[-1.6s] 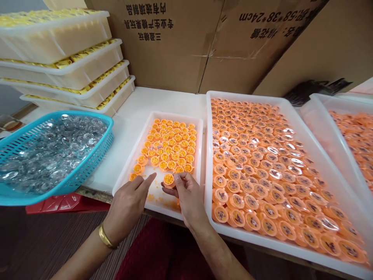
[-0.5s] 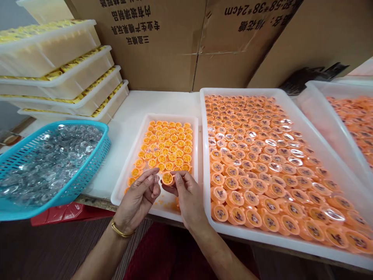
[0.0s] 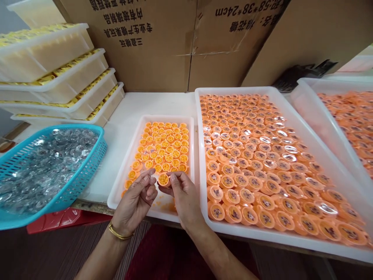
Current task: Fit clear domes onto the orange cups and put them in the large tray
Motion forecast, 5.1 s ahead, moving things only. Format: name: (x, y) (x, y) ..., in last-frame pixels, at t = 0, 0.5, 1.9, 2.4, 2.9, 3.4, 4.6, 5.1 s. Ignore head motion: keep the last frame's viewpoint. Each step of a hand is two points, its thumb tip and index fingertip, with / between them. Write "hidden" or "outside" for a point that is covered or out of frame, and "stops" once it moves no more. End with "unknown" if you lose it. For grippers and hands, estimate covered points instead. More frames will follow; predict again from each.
orange cup: (163, 180) (164, 179) (162, 180) (167, 184) (164, 182) (165, 182) (163, 187) (163, 189)
clear printed dome: (152, 178) (162, 179) (162, 178) (167, 182) (163, 181) (165, 181) (163, 185) (163, 187)
left hand: (150, 175)/(153, 170) (161, 177)/(159, 173) (160, 186)/(159, 182) (162, 187)/(161, 189) (159, 178)/(160, 174) (162, 182)/(166, 172) (162, 186)/(165, 179) (161, 186)/(164, 183)
right hand: (171, 173)/(168, 177) (171, 172)/(168, 176) (163, 183)/(161, 172) (164, 182)/(163, 176) (164, 190)/(166, 171) (163, 186)/(163, 175) (162, 193)/(160, 178) (161, 196)/(159, 178)

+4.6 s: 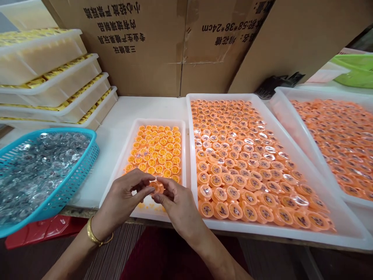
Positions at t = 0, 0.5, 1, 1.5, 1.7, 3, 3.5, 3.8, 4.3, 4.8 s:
orange cup: (156, 187) (156, 189) (158, 183) (160, 181) (160, 180) (158, 183) (158, 184) (159, 185) (162, 182) (157, 184)
clear printed dome: (156, 186) (156, 188) (158, 181) (160, 179) (160, 179) (158, 182) (158, 184) (159, 185) (162, 183) (157, 184)
left hand: (154, 186)/(157, 179) (154, 186)/(156, 184) (156, 180)/(158, 174) (157, 181)/(160, 175) (157, 183)/(160, 172) (156, 187)/(159, 187) (158, 187)/(152, 191) (158, 186)/(151, 191) (161, 188)/(159, 181) (163, 191)/(166, 174)
right hand: (154, 194)/(153, 179) (154, 196)/(152, 179) (158, 184)/(158, 174) (161, 182)/(161, 172) (160, 182)/(161, 170) (157, 188)/(161, 178) (158, 188)/(161, 179) (157, 188)/(160, 180) (165, 182)/(166, 174) (163, 183)/(159, 176)

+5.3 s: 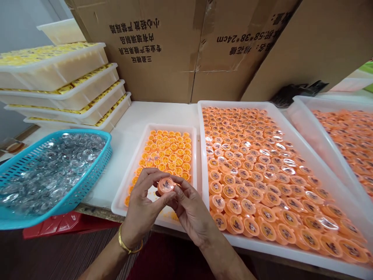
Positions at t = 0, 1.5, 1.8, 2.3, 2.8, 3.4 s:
orange cup: (166, 186) (161, 183) (159, 184) (164, 183) (167, 183) (176, 185)
clear printed dome: (167, 185) (148, 180) (157, 182) (163, 183) (167, 182) (175, 185)
left hand: (173, 189)/(171, 177) (144, 181)/(151, 168) (155, 186)/(157, 170) (164, 187)/(165, 171) (168, 187)/(168, 172) (172, 190)/(176, 175)
right hand: (175, 186)/(171, 177) (167, 180)/(164, 174) (166, 181)/(163, 174) (171, 179)/(167, 174) (174, 180)/(167, 171) (176, 182)/(171, 171)

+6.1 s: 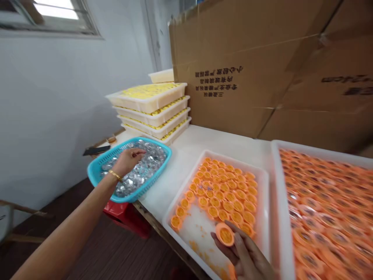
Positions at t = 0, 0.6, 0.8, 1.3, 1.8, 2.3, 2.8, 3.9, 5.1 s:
orange cup: hidden (231, 235) (230, 234) (229, 234) (229, 234) (230, 235) (234, 262) (240, 242) (245, 238)
handful of clear domes: hidden hidden hidden hidden (164, 157) (211, 189) (209, 186) stops
clear printed dome: hidden hidden hidden hidden hidden hidden hidden (220, 228) (236, 237)
left hand: (143, 156)/(146, 156) (172, 169)/(174, 166) (160, 159)/(160, 155) (158, 168)/(157, 165) (171, 164)/(171, 155) (212, 186)/(215, 176) (228, 224)/(225, 219) (223, 222)/(220, 217) (238, 237)/(232, 239)

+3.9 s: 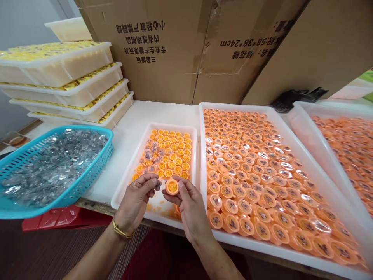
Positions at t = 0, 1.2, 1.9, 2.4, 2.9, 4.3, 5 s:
orange cup: (172, 187) (175, 182) (175, 181) (174, 183) (170, 190) (184, 186) (173, 184)
clear printed dome: (157, 184) (169, 185) (174, 180) (173, 182) (170, 189) (183, 185) (174, 183)
left hand: (158, 179)/(158, 176) (169, 184)/(167, 188) (174, 183)/(170, 186) (170, 183)/(166, 180) (169, 187)/(171, 180) (184, 191)/(185, 174) (170, 192)/(171, 174)
right hand: (179, 180)/(173, 177) (182, 179)/(179, 176) (174, 182)/(177, 175) (174, 182)/(176, 177) (176, 184)/(170, 181) (195, 183)/(185, 171) (181, 190)/(176, 171)

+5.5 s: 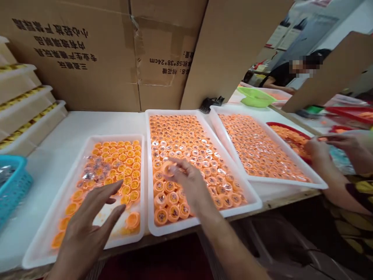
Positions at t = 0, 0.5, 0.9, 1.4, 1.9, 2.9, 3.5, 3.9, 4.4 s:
orange cup: (168, 169) (177, 170) (164, 165) hidden hidden hidden hidden hidden hidden
clear printed dome: (168, 168) (177, 168) (163, 165) hidden hidden hidden hidden hidden hidden
clear printed dome: hidden hidden hidden hidden (85, 193) (70, 197) (73, 197) (72, 203) (81, 200)
orange cup: (126, 200) (126, 200) (126, 200) (126, 200) (120, 202) (107, 206) (105, 207) (107, 206) (108, 202)
left hand: (123, 205)/(122, 184) (116, 207)/(119, 197) (83, 197)/(92, 191) (102, 182)/(99, 187) (85, 197)/(84, 205) (71, 189)/(68, 196) (70, 195)/(70, 201) (83, 195)/(82, 199) (85, 194)/(85, 195)
right hand: (170, 166)/(167, 161) (178, 166)/(176, 167) (170, 165)/(170, 160) (129, 205)/(128, 197) (120, 203)/(119, 203) (102, 211)/(98, 198) (105, 212)/(98, 200) (105, 212)/(100, 199) (101, 208)/(103, 195)

